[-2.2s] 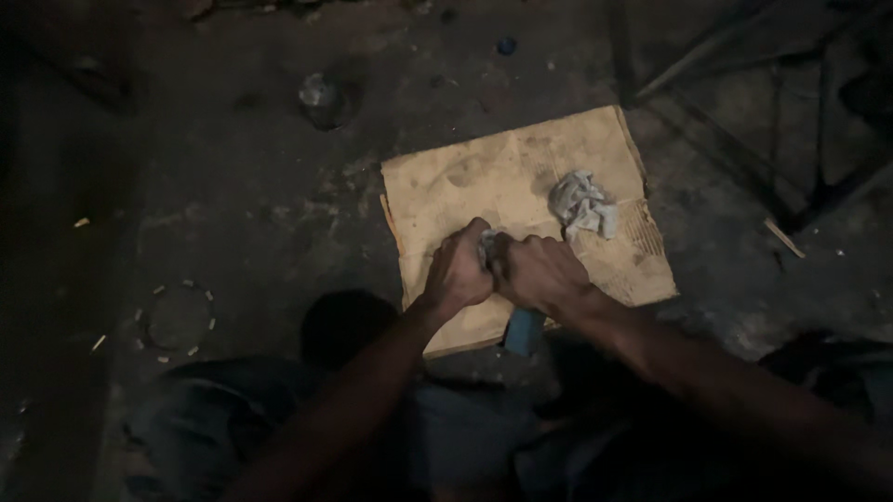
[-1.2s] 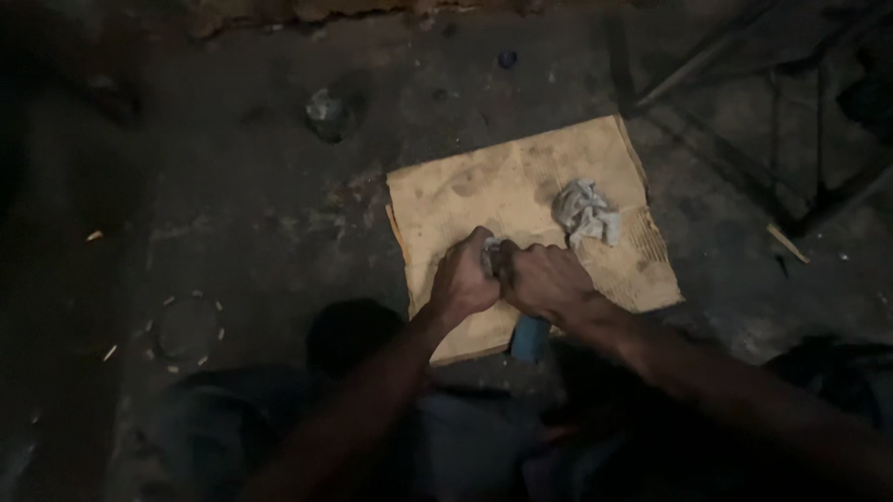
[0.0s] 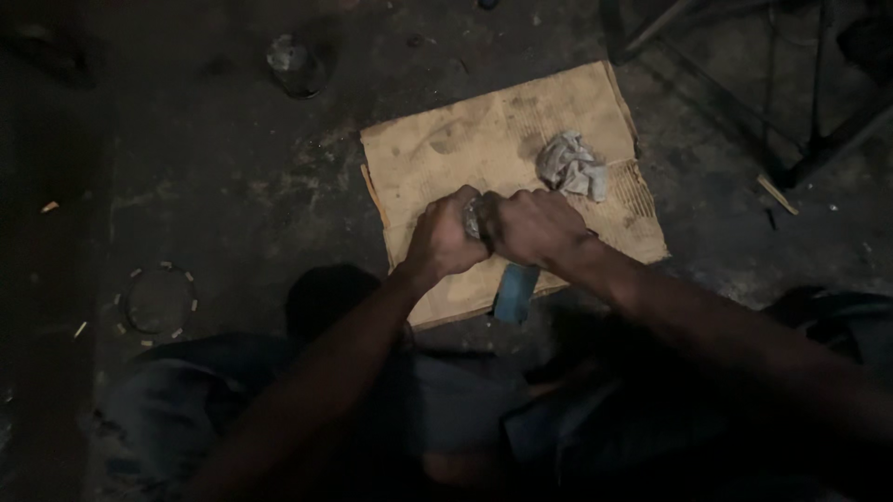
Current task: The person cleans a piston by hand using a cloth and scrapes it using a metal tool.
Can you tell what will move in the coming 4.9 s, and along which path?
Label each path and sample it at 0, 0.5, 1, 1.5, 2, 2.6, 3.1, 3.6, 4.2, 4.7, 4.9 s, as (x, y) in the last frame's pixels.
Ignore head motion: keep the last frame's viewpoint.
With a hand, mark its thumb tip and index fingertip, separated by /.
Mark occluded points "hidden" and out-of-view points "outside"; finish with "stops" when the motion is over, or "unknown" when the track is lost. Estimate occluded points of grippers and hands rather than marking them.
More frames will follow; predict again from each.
silver piston: (476, 218) (477, 220) (477, 216) (479, 216) (481, 219) (460, 193) (462, 191) (462, 191) (463, 183) (475, 198) (478, 215)
flat metal scraper blade: hidden hidden hidden hidden hidden (503, 172) (481, 195) (479, 196) (503, 136) (487, 196) (492, 211)
left hand: (486, 245)/(480, 205) (485, 248)/(480, 207) (485, 246)/(482, 207) (489, 244)/(478, 206) (488, 247)/(483, 205) (489, 215)/(464, 172) (483, 209)/(467, 172) (484, 213)/(467, 166) (496, 206)/(465, 162) (490, 226)/(475, 176) (497, 240)/(483, 198)
right hand: (493, 227)/(499, 213) (501, 244)/(504, 230) (504, 244)/(509, 231) (498, 246)/(493, 230) (502, 238)/(510, 224) (513, 181)/(507, 175) (496, 219)/(498, 216) (501, 198)/(504, 201) (514, 155)/(525, 175) (505, 200)/(499, 196) (507, 221)/(507, 212)

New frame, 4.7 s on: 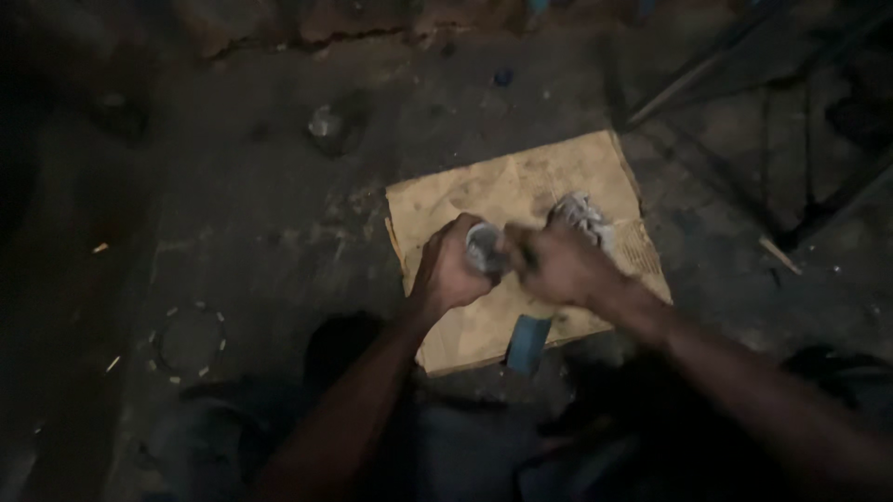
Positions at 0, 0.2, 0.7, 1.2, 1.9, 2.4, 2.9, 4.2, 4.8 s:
silver piston: (484, 248) (487, 263) (489, 266) stops
flat metal scraper blade: (495, 247) (499, 260) hidden hidden hidden hidden (495, 274) stops
left hand: (498, 275)/(484, 228) (505, 288)/(491, 248) (493, 292)/(486, 253) (494, 291)/(488, 254) (491, 294)/(484, 251) (493, 286)/(488, 253) (498, 298)/(489, 254) (496, 294)/(491, 251) (495, 301)/(491, 258)
right hand: (511, 251)/(506, 247) (514, 270)/(514, 261) (492, 294)/(504, 289) (511, 292)/(507, 289) (497, 289)/(500, 282) (497, 283)/(498, 283) (503, 284)/(508, 291) (492, 274)/(496, 291) (497, 278)/(501, 295)

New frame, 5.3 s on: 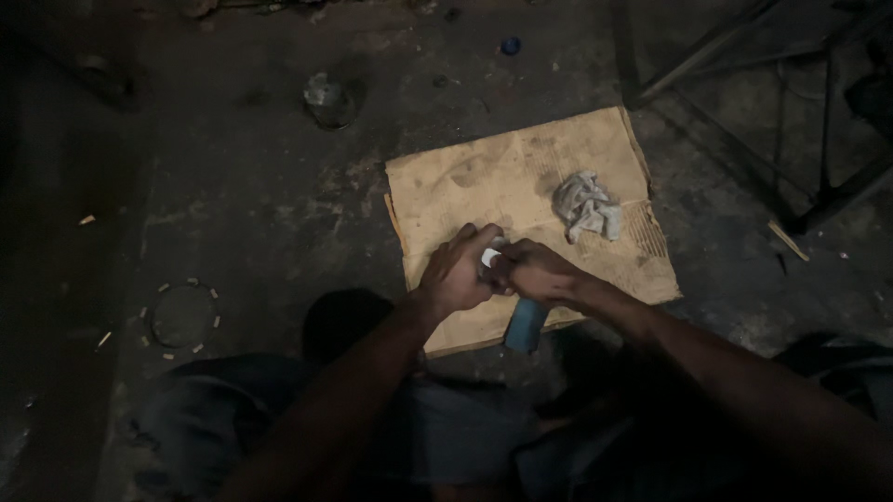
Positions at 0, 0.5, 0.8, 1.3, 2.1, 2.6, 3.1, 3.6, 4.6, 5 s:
left hand: (506, 292)/(499, 239) (509, 291)/(494, 247) (508, 291)/(497, 245) (502, 294)/(500, 239) (509, 292)/(494, 246) (506, 285)/(484, 241) (501, 283)/(480, 232) (490, 290)/(486, 231) (504, 278)/(490, 236) (507, 281)/(490, 242)
right hand: (490, 261)/(497, 280) (500, 264)/(511, 284) (497, 263)/(512, 290) (502, 280)/(511, 289) (517, 265)/(525, 271) (500, 275)/(499, 262) (509, 272)/(495, 253) (513, 282)/(502, 258) (505, 268)/(503, 262) (509, 271)/(505, 262)

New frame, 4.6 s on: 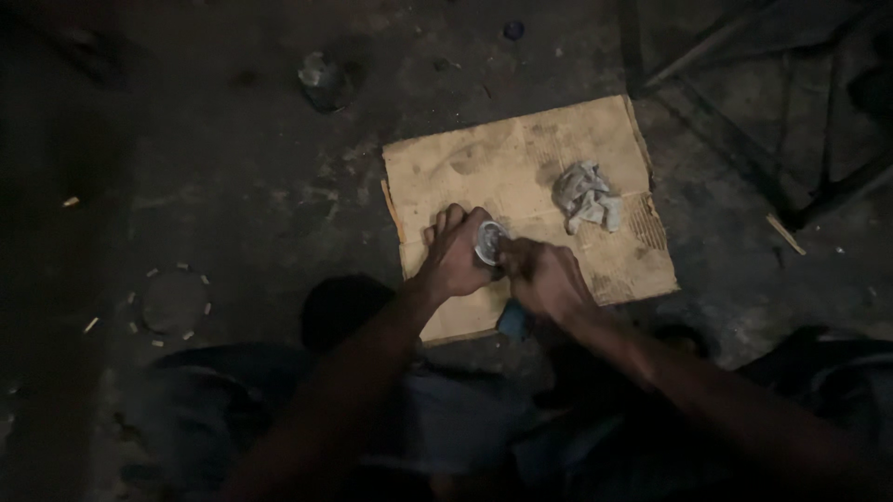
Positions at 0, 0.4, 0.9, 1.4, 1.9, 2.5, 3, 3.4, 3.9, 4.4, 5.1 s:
right hand: (508, 262)/(505, 256) (511, 265)/(507, 255) (517, 276)/(502, 251) (516, 277)/(505, 246) (518, 279)/(511, 252) (515, 276)/(516, 254) (514, 270)/(514, 252) (509, 271)/(509, 256) (506, 262)/(504, 246) (509, 275)/(501, 258) (510, 289)/(498, 258)

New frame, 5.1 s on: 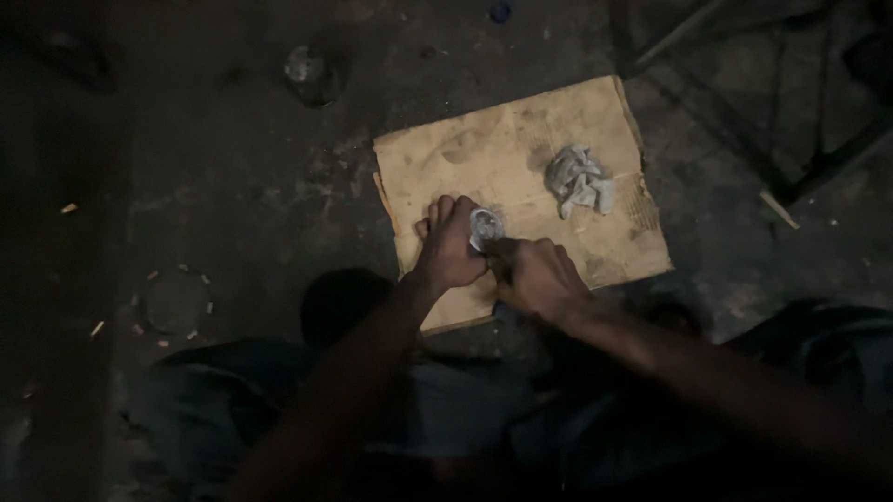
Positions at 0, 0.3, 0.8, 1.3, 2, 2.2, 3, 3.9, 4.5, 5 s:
silver piston: (486, 230) (484, 234) (483, 236) (483, 233) (482, 232) (483, 232) (482, 212) (482, 209) (481, 212) (480, 220)
flat metal scraper blade: hidden hidden hidden hidden hidden hidden (526, 168) (541, 161) (520, 199) (525, 200)
left hand: (492, 259)/(478, 213) (491, 261)/(475, 221) (493, 269)/(476, 219) (493, 261)/(477, 219) (494, 258)/(475, 212) (498, 260)/(475, 218) (512, 248)/(490, 193) (507, 242)/(487, 190) (506, 238)/(485, 196) (507, 253)/(485, 202)
right hand: (499, 277)/(486, 247) (499, 267)/(489, 248) (497, 256)/(496, 240) (505, 266)/(499, 249) (501, 259)/(501, 245) (499, 251)/(501, 238) (574, 145)/(539, 149) (496, 208)/(496, 200) (485, 233)/(485, 218) (490, 216)/(488, 204)

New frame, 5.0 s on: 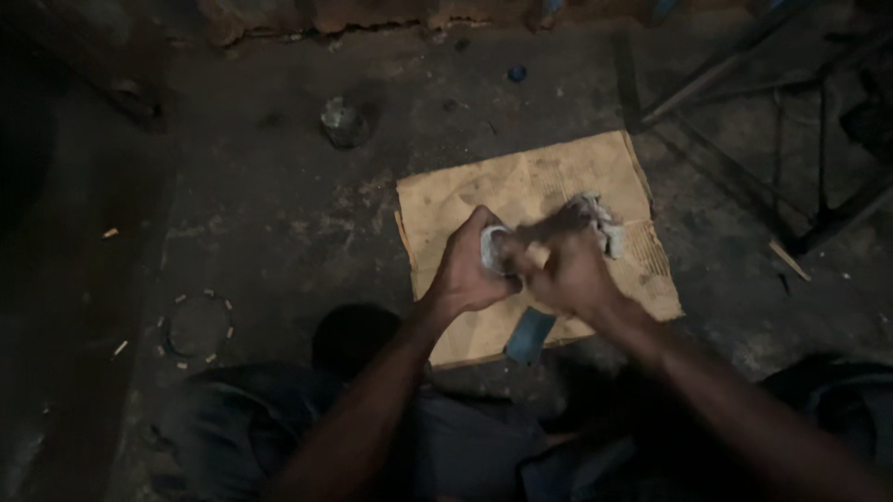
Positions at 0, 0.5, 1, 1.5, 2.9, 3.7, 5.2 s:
silver piston: (497, 251) (504, 255) (503, 246) (487, 231) (472, 232) (479, 241) (485, 254)
flat metal scraper blade: (547, 229) (548, 222) (598, 174) (537, 272) (537, 272) hidden hidden
crumpled grey cloth: (599, 223) (599, 223) (594, 214) (592, 208) stops
left hand: (521, 283)/(501, 234) (521, 293)/(509, 241) (517, 277)/(505, 228) (517, 257)/(481, 212) (443, 194)/(480, 200) (460, 215)/(475, 216) (471, 223)/(484, 205)
right hand: (507, 247)/(504, 236) (515, 248)/(508, 236) (560, 217)/(575, 233) (594, 228)/(606, 187) (567, 338)/(521, 318) (502, 272)/(482, 261) (511, 249)/(484, 215)

